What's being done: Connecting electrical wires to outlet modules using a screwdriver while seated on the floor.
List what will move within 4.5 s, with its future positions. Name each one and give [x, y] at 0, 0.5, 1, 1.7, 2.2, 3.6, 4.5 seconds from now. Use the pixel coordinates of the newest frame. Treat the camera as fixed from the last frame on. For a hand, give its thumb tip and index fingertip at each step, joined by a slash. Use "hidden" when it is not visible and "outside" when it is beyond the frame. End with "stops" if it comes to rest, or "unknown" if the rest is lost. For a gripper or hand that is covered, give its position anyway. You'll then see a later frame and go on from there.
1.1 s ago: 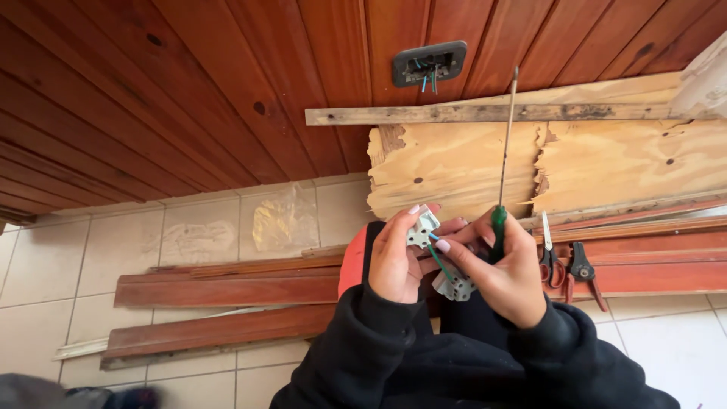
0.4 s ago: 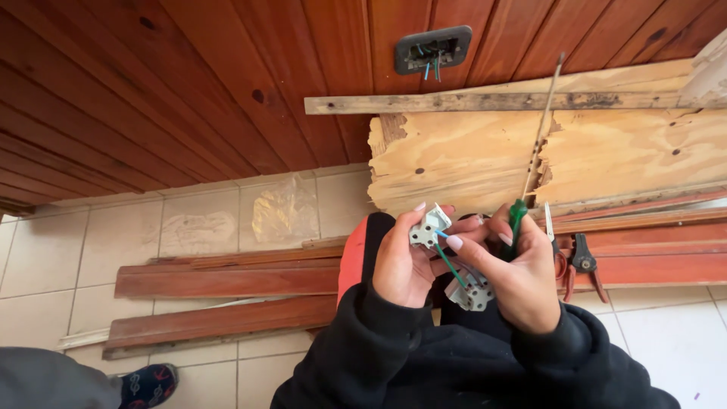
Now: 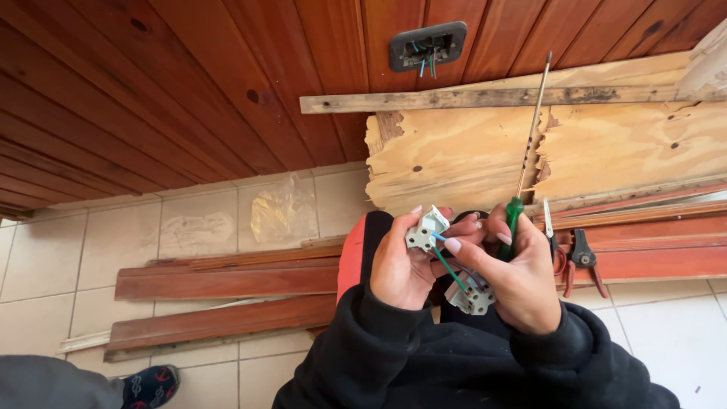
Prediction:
green-handled screwdriver: [518, 197] [522, 194] [497, 256] [462, 272] [459, 272] [516, 218] [538, 193]
pair of white outlet modules joined by wires: [448, 262] [437, 251] [394, 225] [379, 217] [372, 214] [426, 237] [474, 260]
left hand: [418, 205]/[450, 208] [404, 202]/[434, 201] [360, 201]/[382, 189] [343, 194]/[365, 184] [347, 194]/[361, 182] [373, 213]/[401, 201] [462, 280]/[466, 270]
right hand: [451, 248]/[507, 249] [450, 249]/[505, 244] [506, 279]/[498, 260] [487, 290]/[486, 277] [486, 292]/[481, 279] [477, 268]/[497, 259] [487, 242]/[510, 231]

